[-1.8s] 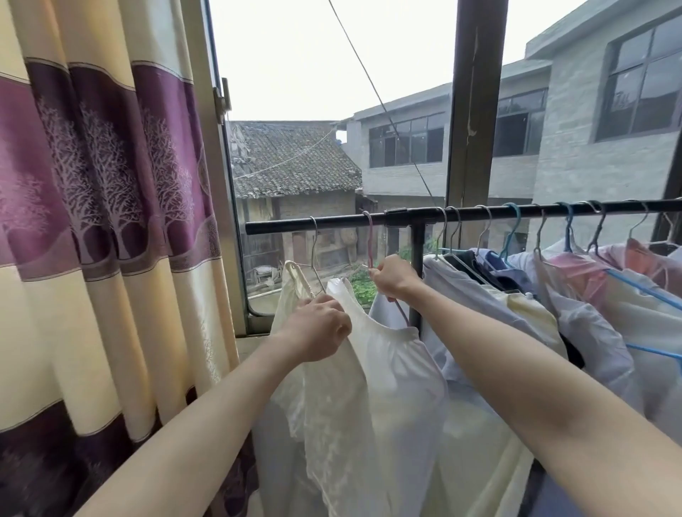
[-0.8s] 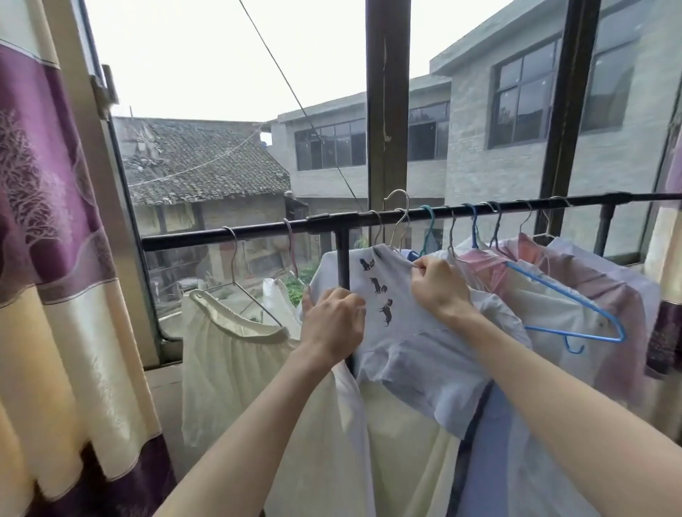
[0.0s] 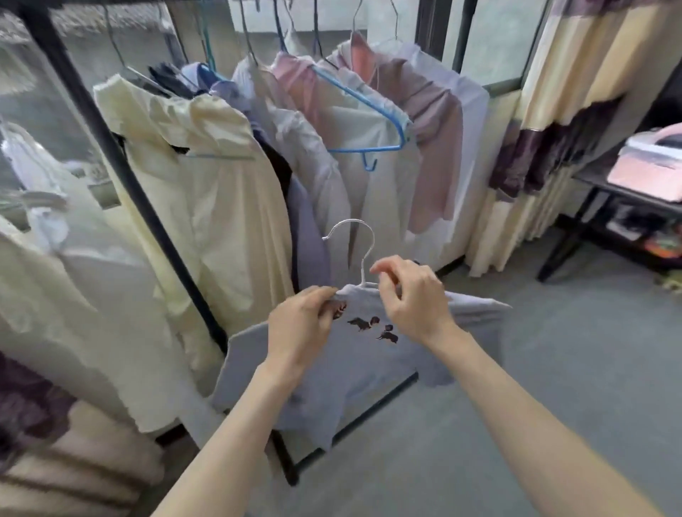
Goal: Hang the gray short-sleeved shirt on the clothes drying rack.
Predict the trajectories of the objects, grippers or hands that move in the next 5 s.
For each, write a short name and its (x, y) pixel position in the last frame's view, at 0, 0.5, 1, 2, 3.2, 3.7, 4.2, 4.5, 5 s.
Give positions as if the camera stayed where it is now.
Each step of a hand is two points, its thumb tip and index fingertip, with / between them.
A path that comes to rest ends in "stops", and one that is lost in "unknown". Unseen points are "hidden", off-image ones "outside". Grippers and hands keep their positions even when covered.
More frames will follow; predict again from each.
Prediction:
gray dog-print T-shirt on a hanger: (357, 362) (353, 418) (420, 402) (419, 390) (413, 369) (419, 388) (415, 388) (436, 408) (420, 383)
left hand: (332, 302)/(340, 296) (386, 335)/(408, 327) (355, 325)/(346, 335) (374, 329)/(385, 315) (298, 286)/(305, 275) (322, 317)/(318, 291) (369, 306)/(370, 309) (376, 343)/(370, 335) (309, 315)/(319, 314)
right hand: (383, 271)/(376, 276) (407, 294)/(396, 306) (424, 330)/(432, 343) (442, 309)/(435, 317) (480, 307)/(473, 322) (486, 301)/(474, 310) (467, 313)/(459, 326) (487, 301)/(476, 311) (506, 294)/(496, 308)

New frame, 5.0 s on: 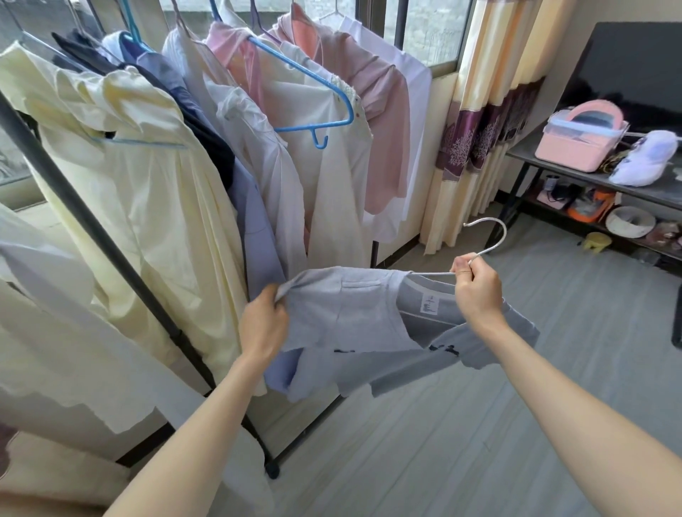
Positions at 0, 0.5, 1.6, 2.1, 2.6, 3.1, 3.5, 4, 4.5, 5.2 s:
gray dog-print T-shirt on a hanger: (389, 352) (408, 366) (361, 350) (378, 361) (363, 334) (363, 333) (369, 357) (393, 353) (400, 350) (401, 360)
left hand: (274, 300)/(284, 298) (332, 293)/(328, 277) (310, 278)/(317, 279) (295, 285)/(311, 277) (296, 262)/(309, 253) (280, 259)/(291, 247) (326, 269)/(331, 267) (290, 281)/(290, 270) (324, 269)/(323, 265) (312, 273)/(311, 281)
right hand: (460, 257)/(452, 271) (447, 260)/(441, 275) (469, 292)/(462, 292) (489, 264)/(484, 270) (491, 272)/(503, 243) (499, 292)/(491, 281) (430, 260)/(416, 242) (447, 240)/(442, 258) (453, 239)/(445, 257) (440, 246)/(433, 263)

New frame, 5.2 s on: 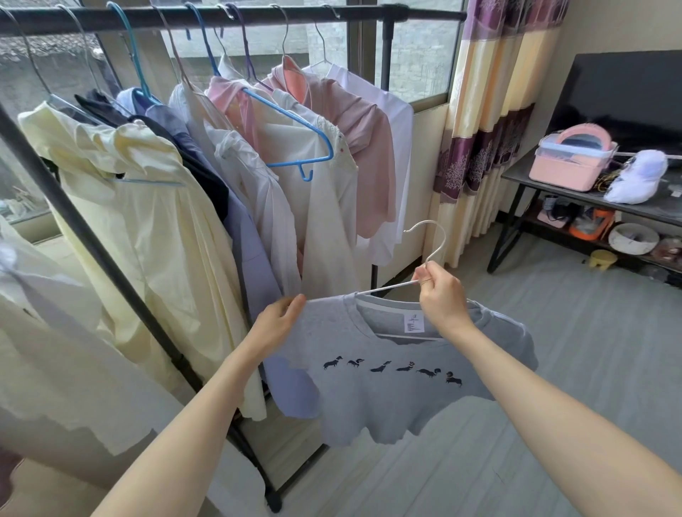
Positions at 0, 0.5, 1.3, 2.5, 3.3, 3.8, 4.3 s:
gray dog-print T-shirt on a hanger: (389, 378) (419, 383) (349, 367) (347, 343) (340, 351) (346, 372) (247, 386)
left hand: (303, 295)/(303, 303) (291, 319)/(284, 299) (297, 271)/(304, 271) (285, 256)/(292, 253) (282, 268)/(289, 265) (277, 295)/(280, 295) (93, 254)/(97, 253)
right hand: (422, 267)/(416, 283) (414, 278)/(411, 294) (473, 304)/(468, 285) (459, 278)/(466, 266) (477, 284)/(466, 261) (352, 285)/(352, 292) (170, 235)/(183, 251)

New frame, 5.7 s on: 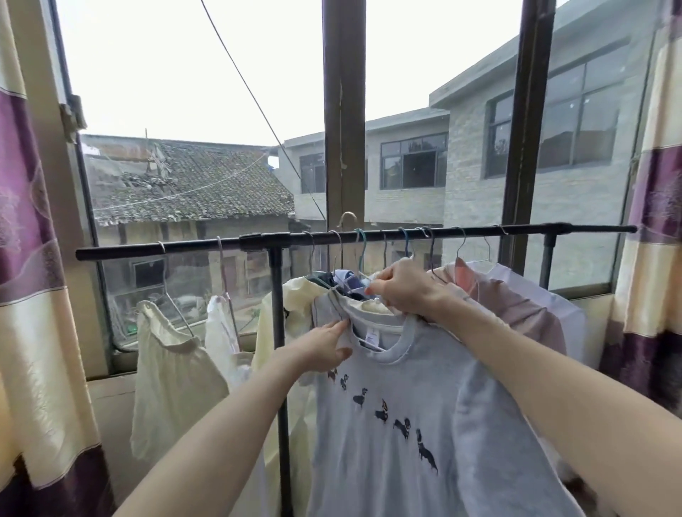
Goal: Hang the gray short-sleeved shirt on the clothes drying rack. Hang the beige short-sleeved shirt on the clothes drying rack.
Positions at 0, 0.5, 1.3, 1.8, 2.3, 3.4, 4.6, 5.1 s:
gray dog-print T-shirt on a hanger: (400, 432) (372, 372) (380, 374) (341, 372) (332, 408) stops
beige shirt with black bows on a hanger: (293, 405) (293, 405) (293, 405) (293, 405) (293, 405) (382, 358) outside outside
left hand: (349, 347)/(345, 317) (266, 271)/(272, 246) (269, 261)/(272, 226) (267, 255)/(271, 226) (274, 256)/(271, 228) (346, 292)/(346, 271) (556, 494)/(557, 499) outside
right hand: (373, 289)/(379, 303) (329, 257)/(320, 267) (339, 262)/(331, 271) (325, 260)/(316, 268) (324, 260)/(323, 277) (398, 284)/(393, 292) (588, 443)/(590, 455) (681, 449)/(658, 446)

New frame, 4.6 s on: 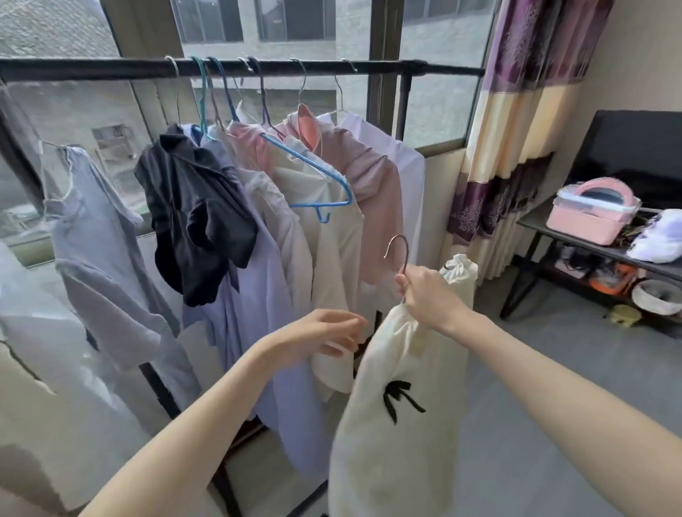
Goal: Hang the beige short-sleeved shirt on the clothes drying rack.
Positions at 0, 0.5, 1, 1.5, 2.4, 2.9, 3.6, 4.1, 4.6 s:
beige shirt with black bows on a hanger: (400, 410) (439, 399) (449, 408) (431, 402) (435, 394) (411, 389) (432, 386) (408, 374) (416, 379)
left hand: (364, 323)/(370, 326) (400, 365)/(405, 329) (423, 336)/(406, 343) (392, 321)/(362, 318) (372, 299)/(363, 299) (395, 294)/(402, 263) (376, 275)/(366, 285) (353, 275)/(342, 287) (358, 272)/(349, 282)
right hand: (399, 276)/(400, 286) (463, 265)/(446, 267) (484, 275)/(473, 286) (481, 285)/(496, 304) (504, 266)/(505, 289) (480, 260)/(470, 283) (508, 292)/(489, 309) (506, 264)/(502, 265) (500, 281)/(513, 256)

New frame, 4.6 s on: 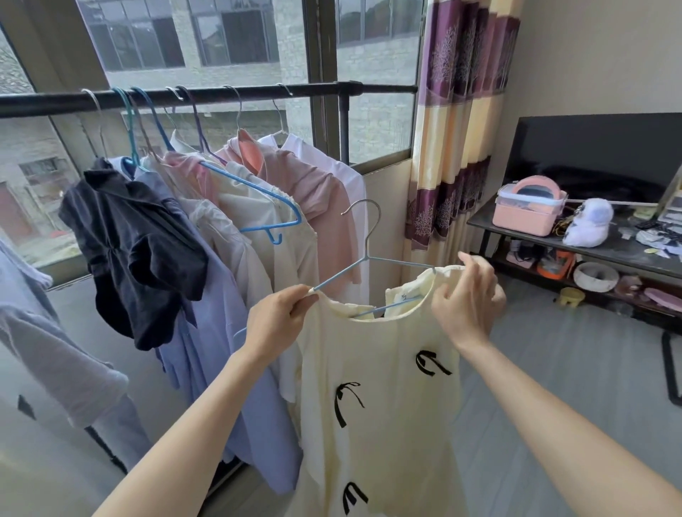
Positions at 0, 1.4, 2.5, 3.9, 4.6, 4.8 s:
beige shirt with black bows on a hanger: (378, 394) (396, 421) (382, 418) (174, 357) (80, 334) (92, 339)
black top on a hanger: (135, 250) (135, 250) (135, 250) (135, 250) (135, 250) (144, 240)
left hand: (313, 293)/(305, 304) (299, 319)/(297, 322) (321, 299)/(308, 310) (31, 255)/(30, 246) outside outside
right hand: (449, 284)/(458, 259) (419, 264)/(416, 285) (413, 251)/(408, 249) (83, 203)/(60, 217) (14, 185)/(5, 201) (70, 151)/(70, 156)

